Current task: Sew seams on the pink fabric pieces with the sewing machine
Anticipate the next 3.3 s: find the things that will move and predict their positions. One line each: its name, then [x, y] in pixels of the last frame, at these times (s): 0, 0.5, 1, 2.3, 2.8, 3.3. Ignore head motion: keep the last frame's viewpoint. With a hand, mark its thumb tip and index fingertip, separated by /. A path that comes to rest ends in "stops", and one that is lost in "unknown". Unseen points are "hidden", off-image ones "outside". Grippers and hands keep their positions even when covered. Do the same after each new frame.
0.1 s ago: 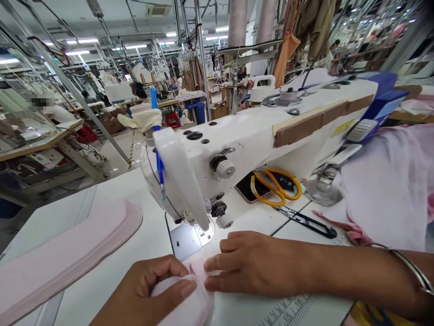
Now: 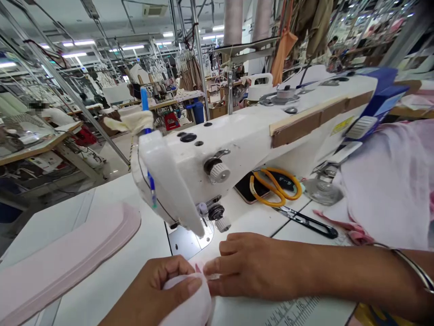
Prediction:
pale pink fabric piece: [190, 303] [190, 295] [190, 296] [185, 295] [197, 274] [193, 260]
left hand: [201, 274]/[195, 292] [202, 265]/[190, 282] [201, 262]/[185, 278] [181, 265]/[166, 288] unknown
right hand: [224, 293]/[209, 290] [224, 287]/[212, 284] [224, 287]/[215, 284] [222, 290]/[211, 285] [225, 279]/[215, 278] [221, 247]/[209, 253]

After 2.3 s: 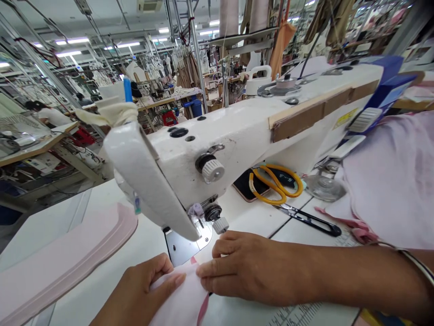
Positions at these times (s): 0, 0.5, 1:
pale pink fabric piece: [182, 299] [194, 277] [190, 263]
right hand: [220, 293]/[209, 288] [223, 282]/[213, 280] [219, 248]/[207, 254]

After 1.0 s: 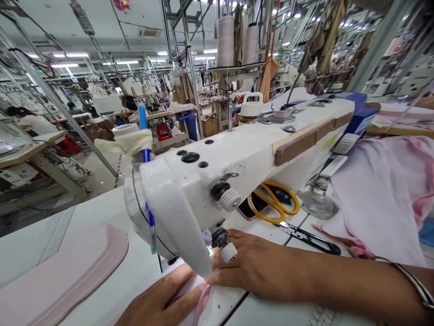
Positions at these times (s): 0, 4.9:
pale pink fabric piece: [192, 297] [165, 305]

